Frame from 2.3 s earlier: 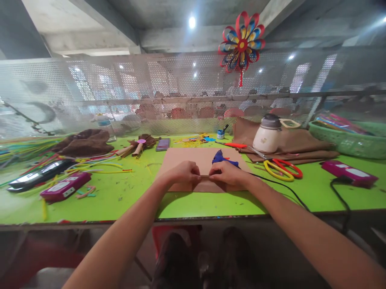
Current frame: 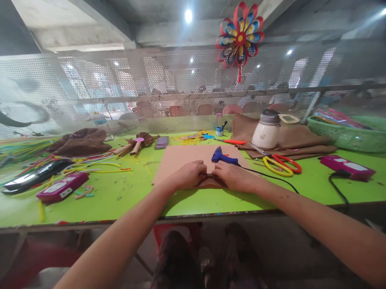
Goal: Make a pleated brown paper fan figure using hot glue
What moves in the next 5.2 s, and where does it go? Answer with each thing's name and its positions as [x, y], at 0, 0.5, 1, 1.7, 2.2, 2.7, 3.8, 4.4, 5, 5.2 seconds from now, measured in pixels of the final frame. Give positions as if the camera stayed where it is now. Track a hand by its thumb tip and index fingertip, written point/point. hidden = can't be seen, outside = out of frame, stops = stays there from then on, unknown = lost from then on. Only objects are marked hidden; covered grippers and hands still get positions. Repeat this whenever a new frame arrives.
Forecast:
right hand: [217, 178]/[216, 180] [220, 179]/[215, 177] [217, 176]/[218, 179] [223, 177]/[217, 177] [222, 176]/[219, 180] [223, 177]/[219, 180] [226, 179]/[221, 177] [225, 179]/[218, 174] [224, 176]/[217, 174] [222, 175]/[216, 173]

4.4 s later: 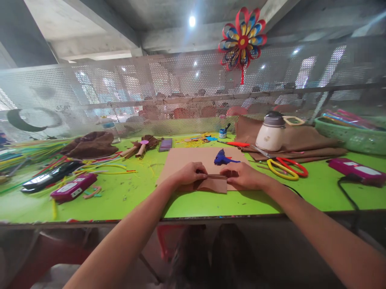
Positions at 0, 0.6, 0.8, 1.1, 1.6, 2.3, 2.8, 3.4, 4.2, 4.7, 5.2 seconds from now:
left hand: [206, 176]/[207, 177] [206, 176]/[207, 177] [207, 177]/[207, 176] [208, 178]/[208, 176] [210, 177]/[210, 176] [216, 174]/[216, 177] [216, 172]/[216, 177] [218, 173]/[219, 177] stops
right hand: [227, 181]/[221, 177] [226, 179]/[219, 176] [225, 177]/[219, 176] [225, 176]/[219, 176] [225, 176]/[219, 178] [226, 172]/[218, 171] stops

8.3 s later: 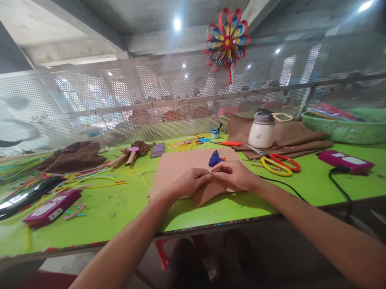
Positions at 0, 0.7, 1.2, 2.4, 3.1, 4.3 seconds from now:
small brown paper piece: [212, 187] [213, 177] [211, 182] [198, 180] [207, 188] [208, 185]
left hand: [213, 176]/[212, 185] [204, 176]/[208, 175] [202, 177]/[204, 178] [203, 179]/[207, 180] [202, 177]/[204, 179] [203, 179]/[204, 178]
right hand: [215, 176]/[211, 174] [221, 164]/[221, 166] [218, 171]/[221, 172] [209, 186]/[204, 188] [206, 181]/[206, 185] [213, 166]/[211, 174]

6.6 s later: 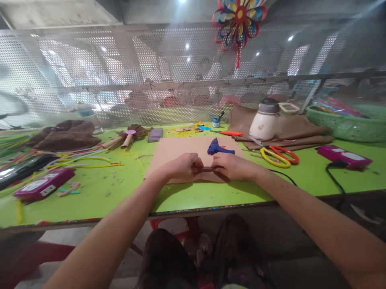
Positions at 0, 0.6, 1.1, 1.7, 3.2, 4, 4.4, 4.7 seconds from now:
small brown paper piece: [207, 173] [209, 172] [211, 172] [210, 172] [201, 174] [206, 166] [210, 162] [209, 162]
left hand: [200, 172]/[202, 172] [203, 170]/[204, 170] [198, 172]/[203, 173] [199, 172]/[201, 173] [203, 163]/[201, 172] [206, 163]/[207, 168] [208, 162]/[211, 164] [210, 164]/[212, 163]
right hand: [215, 170]/[215, 173] [218, 169]/[214, 171] [223, 170]/[218, 172] [218, 171]/[218, 171] [211, 168]/[208, 169] [217, 154]/[212, 148] [214, 158]/[213, 161] [214, 159]/[211, 158]

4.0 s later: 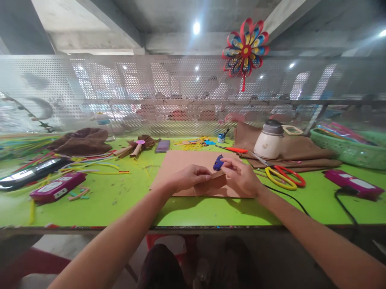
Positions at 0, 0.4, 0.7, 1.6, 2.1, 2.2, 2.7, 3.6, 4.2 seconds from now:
small brown paper piece: [212, 181] [217, 177] [216, 177] [214, 176] [213, 173] [214, 173] [211, 179] stops
left hand: [213, 178]/[213, 183] [215, 177]/[218, 179] [217, 179]/[219, 178] [211, 177]/[212, 179] [207, 174]/[204, 181] [207, 174]/[204, 181] [210, 177]/[205, 185] [199, 175]/[197, 179] [204, 173]/[199, 178]
right hand: [224, 170]/[219, 164] [221, 173]/[220, 176] [221, 175]/[217, 174] [223, 170]/[221, 172] [224, 166]/[222, 170] [224, 166]/[222, 171] [219, 172]/[219, 175] [216, 172]/[218, 177] [221, 175]/[225, 180]

